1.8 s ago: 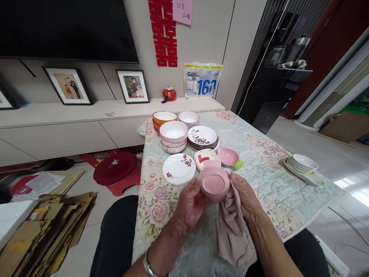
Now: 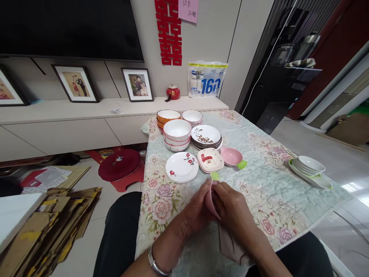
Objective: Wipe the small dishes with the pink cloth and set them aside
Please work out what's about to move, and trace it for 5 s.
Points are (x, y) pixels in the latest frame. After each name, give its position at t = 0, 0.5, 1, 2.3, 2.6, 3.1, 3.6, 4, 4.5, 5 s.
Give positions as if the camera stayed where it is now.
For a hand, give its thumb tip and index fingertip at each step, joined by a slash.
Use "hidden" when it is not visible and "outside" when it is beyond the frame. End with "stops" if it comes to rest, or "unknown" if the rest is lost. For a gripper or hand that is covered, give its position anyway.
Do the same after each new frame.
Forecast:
pink dish with green leaf handle: (210, 199) (207, 189) hidden (214, 187) (219, 191) (219, 196) (216, 192) (219, 194) (220, 206) (220, 199)
pale pink cloth: (231, 242) (234, 242) (234, 244) (235, 230) (238, 232) (237, 235) (236, 229) (237, 231) (236, 241) (238, 236)
left hand: (210, 180)/(224, 187) (202, 174)/(215, 184) unknown
right hand: (214, 193)/(209, 195) (214, 210)/(208, 211) (212, 205)/(203, 203) (223, 179)/(225, 187) (229, 175)/(230, 182) (224, 179)/(218, 180) (229, 177)/(226, 178) (232, 176)/(229, 177) (221, 186)/(213, 186) (227, 181)/(223, 182)

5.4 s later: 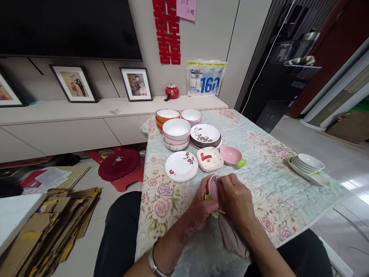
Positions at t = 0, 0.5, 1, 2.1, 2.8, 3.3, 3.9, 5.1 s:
pink dish with green leaf handle: (214, 192) (216, 185) (212, 185) (217, 194) (214, 190) (210, 189) (211, 194) (206, 188)
pale pink cloth: (232, 237) (235, 237) (232, 238) (236, 232) (234, 232) (234, 235) (234, 234) (235, 225)
left hand: (218, 209)/(218, 177) (217, 203)/(217, 176) (212, 184)/(209, 170) (213, 186)/(214, 179) (214, 189)/(214, 173) (208, 185)/(208, 175) (210, 194)/(213, 182) (206, 187)/(204, 175)
right hand: (223, 183)/(221, 187) (215, 194)/(210, 198) (218, 190)/(216, 192) (223, 175)/(222, 182) (221, 178)/(223, 187) (218, 179)/(219, 186) (222, 180)/(220, 183) (226, 173)/(218, 173)

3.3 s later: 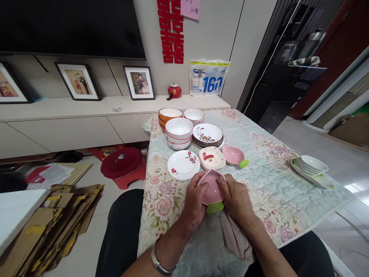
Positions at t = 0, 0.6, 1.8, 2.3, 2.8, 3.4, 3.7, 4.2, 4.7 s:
pink dish with green leaf handle: (212, 189) (213, 193) (208, 187) (207, 186) (219, 187) (229, 196) (220, 186) (220, 187) (214, 189)
pale pink cloth: (235, 235) (236, 233) (237, 224) (236, 226) (239, 226) (241, 224) (239, 224) (235, 228) (233, 235)
left hand: (210, 184)/(210, 174) (212, 193)/(216, 182) (208, 186)/(206, 175) (209, 188)/(205, 175) (225, 196)/(213, 168) (233, 218)/(233, 213) (224, 191)/(220, 195) (219, 183)/(221, 187) (216, 182)/(219, 187)
right hand: (220, 179)/(221, 186) (224, 180)/(222, 183) (229, 173)/(220, 173) (220, 178)/(219, 178) (230, 174)/(229, 178) (234, 175)/(229, 179) (234, 172)/(229, 170) (232, 173)/(227, 172) (218, 183)/(211, 171)

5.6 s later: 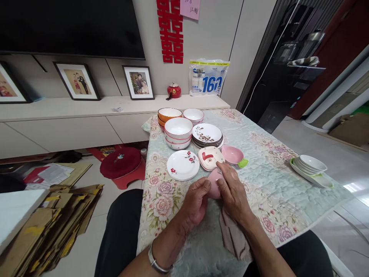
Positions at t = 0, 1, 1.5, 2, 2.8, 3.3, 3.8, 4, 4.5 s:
pink dish with green leaf handle: (214, 184) (210, 182) (211, 175) (229, 184) (265, 179) (282, 177) (298, 175) (298, 175) (295, 176)
pale pink cloth: (233, 234) (232, 234) (234, 229) (236, 214) stops
left hand: (214, 181)/(219, 182) (207, 177)/(210, 174) (206, 176)/(208, 178) (219, 200)/(235, 200) (229, 209)/(234, 186) (230, 220)/(236, 209) (231, 220)/(236, 209) (230, 218)/(235, 210) (228, 215)/(234, 213)
right hand: (220, 179)/(217, 163) (221, 183)/(215, 180) (220, 193)/(219, 196) (242, 176)/(238, 185) (273, 179)/(273, 183) unknown

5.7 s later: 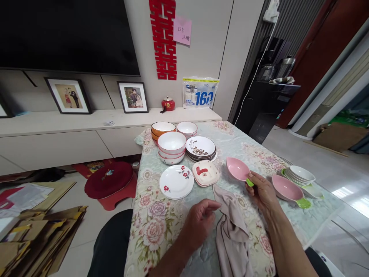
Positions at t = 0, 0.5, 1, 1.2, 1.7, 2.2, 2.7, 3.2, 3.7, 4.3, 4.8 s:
pink dish with green leaf handle: (238, 169) (207, 200) (207, 202) (209, 203) (202, 205) (206, 208) (205, 211) (208, 205) (202, 207) (205, 203) (208, 200)
pale pink cloth: (232, 229) (232, 229) (234, 220) (241, 200) (205, 197) (207, 203) (200, 202) (218, 208) (206, 194) (210, 199) (211, 224)
left hand: (216, 215)/(223, 208) (210, 212)/(205, 188) (209, 216)/(205, 192) (212, 220)/(209, 191) (215, 223)/(211, 190) (216, 225)/(215, 192) (222, 230)/(223, 215) (214, 221)/(211, 188) (213, 220)/(212, 191) (199, 192)/(205, 182) (196, 191)/(204, 182)
right hand: (246, 174)/(246, 173) (231, 191)/(222, 186) (238, 198)/(234, 196) (243, 188)/(243, 183) (209, 203)/(202, 197) (215, 199)/(210, 199) (207, 203)/(198, 194) (222, 192)/(217, 189) (206, 203)/(201, 200) (206, 202)/(201, 199) (210, 217)/(207, 222)

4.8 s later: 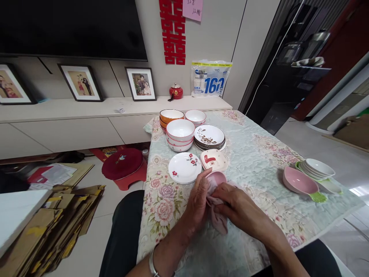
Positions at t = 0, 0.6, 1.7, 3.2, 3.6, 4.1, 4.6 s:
pink dish with green leaf handle: (216, 186) (220, 196) (217, 195) (219, 196) (225, 199) (220, 203) (218, 201)
pale pink cloth: (217, 208) (226, 193) (235, 195) (241, 196) (242, 192) (236, 194) (239, 195)
left hand: (204, 177)/(212, 169) (216, 184)/(220, 177) (214, 198)/(219, 180) (217, 203)/(217, 173) (224, 204)/(226, 183) (224, 200)/(224, 188) (220, 199)/(220, 187)
right hand: (217, 202)/(214, 206) (226, 184)/(223, 185) (228, 179)/(225, 177) (232, 185)/(227, 177) (232, 182)/(231, 182) (227, 188)/(222, 178) (228, 186)/(225, 180)

